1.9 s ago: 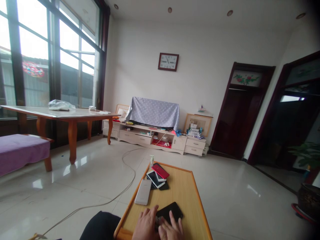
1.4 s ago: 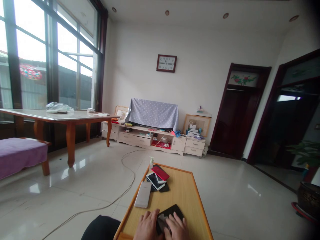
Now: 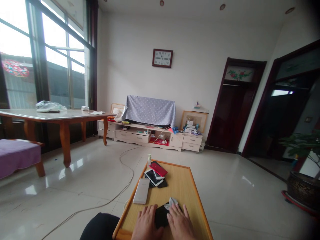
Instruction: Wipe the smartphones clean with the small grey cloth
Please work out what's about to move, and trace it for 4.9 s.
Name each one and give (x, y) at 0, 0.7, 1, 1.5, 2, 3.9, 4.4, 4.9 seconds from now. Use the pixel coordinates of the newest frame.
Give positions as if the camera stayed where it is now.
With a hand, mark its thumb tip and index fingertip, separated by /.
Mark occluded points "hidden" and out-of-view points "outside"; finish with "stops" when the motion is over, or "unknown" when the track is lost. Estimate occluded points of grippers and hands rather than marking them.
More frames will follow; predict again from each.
small grey cloth: (171, 204) (170, 204) (160, 211) (164, 202) (163, 208) hidden (167, 208) (166, 207)
black smartphone: (164, 213) (164, 213) (169, 209) (163, 212) (169, 208) (170, 209) (168, 212) (167, 212)
left hand: (158, 231)/(157, 207) (157, 230)/(155, 203) (157, 226)/(156, 202) (159, 225)/(155, 199) (156, 224)/(155, 202) (154, 221)/(156, 205) (158, 229)/(156, 206) (159, 229)/(156, 207)
right hand: (168, 215)/(167, 207) (166, 215)/(164, 209) (163, 220)/(158, 215) (164, 207)/(161, 204) (163, 219)/(159, 211) unknown

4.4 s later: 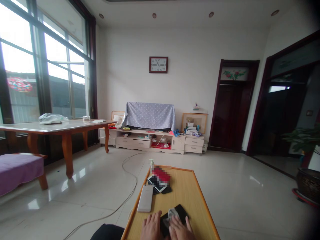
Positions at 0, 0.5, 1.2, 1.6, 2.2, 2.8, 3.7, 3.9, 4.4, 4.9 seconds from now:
small grey cloth: (173, 215) (171, 213) (168, 211) (180, 208) (171, 218) (177, 210) (181, 208) (184, 201) stops
black smartphone: (173, 219) (172, 219) (176, 215) (170, 219) (175, 216) (173, 217) (176, 209) stops
left hand: (164, 237)/(161, 213) (165, 238)/(161, 214) (166, 234)/(162, 214) (166, 236)/(162, 214) (166, 233)/(164, 217) (168, 233)/(165, 217) (171, 222)/(168, 213) (177, 227)/(169, 215) stops

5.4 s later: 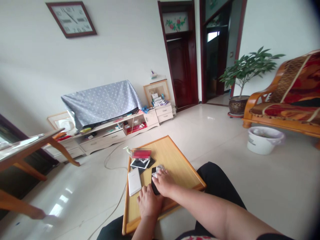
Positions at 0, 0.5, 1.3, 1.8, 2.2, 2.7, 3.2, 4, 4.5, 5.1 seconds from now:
small grey cloth: (159, 170) (156, 172) (153, 171) (157, 168) (155, 179) (154, 175) (160, 170) (164, 180) (160, 182) (153, 184)
left hand: (159, 190)/(152, 187) (158, 191)/(153, 187) (159, 190)/(153, 186) (160, 191)/(152, 186) (155, 192)/(151, 186) (155, 194)/(151, 187) (150, 195)/(150, 190) (159, 194)/(153, 189) (161, 196)/(151, 184) (155, 195)/(151, 186)
right hand: (153, 178)/(155, 176) (151, 181)/(150, 180) (150, 182)/(149, 181) (154, 175)/(152, 177) (155, 186)/(152, 183) (155, 184)/(151, 182) (159, 180)/(156, 175) (165, 181)/(166, 181) (161, 179)/(161, 181) (158, 191)/(154, 189)

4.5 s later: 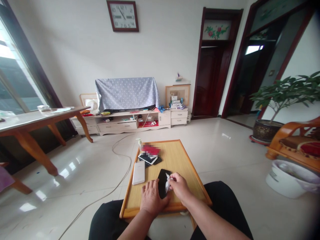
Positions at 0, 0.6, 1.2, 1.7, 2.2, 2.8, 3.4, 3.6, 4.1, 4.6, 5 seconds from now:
small grey cloth: (168, 182) (162, 181) (162, 189) (163, 184) (170, 176) (169, 173) (158, 181) (166, 169) (169, 168) (159, 179) (157, 181)
left hand: (167, 195)/(159, 181) (162, 192)/(159, 182) (159, 195)/(157, 184) (160, 195)/(158, 184) (162, 195)/(158, 185) (162, 195)/(158, 185) (160, 193)/(158, 184) (163, 195)/(157, 184) (162, 196)/(158, 186) (157, 192)/(154, 181) (155, 192)/(155, 181)
right hand: (170, 180)/(169, 181) (165, 190)/(161, 186) (161, 195)/(158, 186) (165, 191)/(161, 184) (168, 183)/(166, 178) (167, 180)/(165, 176) (160, 186)/(156, 180) (165, 176)/(162, 171) (169, 175)/(167, 170) (162, 185)/(159, 179) (160, 187)/(157, 180)

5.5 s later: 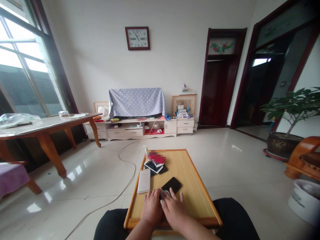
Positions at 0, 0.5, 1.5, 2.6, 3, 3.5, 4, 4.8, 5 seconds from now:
small grey cloth: (165, 193) (164, 195) (164, 195) (174, 180) (167, 185) (167, 182) (171, 177) (163, 191) (175, 177)
black smartphone: (171, 187) (171, 187) (171, 188) (168, 191) (166, 193) (166, 193) (167, 192) (172, 187) (168, 191)
right hand: (165, 197)/(162, 191) (164, 197)/(160, 192) (164, 200)/(160, 194) (173, 186)/(171, 184) (169, 191)/(165, 187) (168, 188)/(165, 186) (170, 183)/(167, 180) (162, 198)/(158, 190) (172, 185)/(171, 179)

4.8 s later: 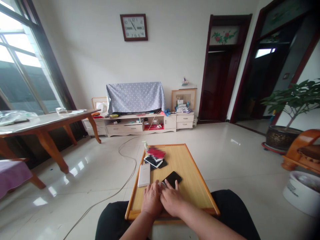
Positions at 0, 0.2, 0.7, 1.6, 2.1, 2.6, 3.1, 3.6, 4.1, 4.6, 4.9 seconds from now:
small grey cloth: (162, 185) (174, 171) (174, 174) (176, 174) (175, 174) (173, 173) (174, 170) (169, 172) (168, 174) (161, 180) (170, 176)
black smartphone: (171, 181) (167, 185) (167, 185) (168, 185) (168, 185) (167, 185) (167, 185) (165, 186) (167, 184) (173, 180) (168, 184)
right hand: (161, 192)/(156, 184) (171, 179)/(169, 173) (172, 181)/(171, 177) (174, 182)/(173, 178) (174, 181)/(173, 177) (171, 179)/(170, 176) (172, 176)/(170, 172) (169, 179)/(166, 174) (169, 181)/(164, 177) (163, 188)/(158, 182) (171, 182)/(168, 177)

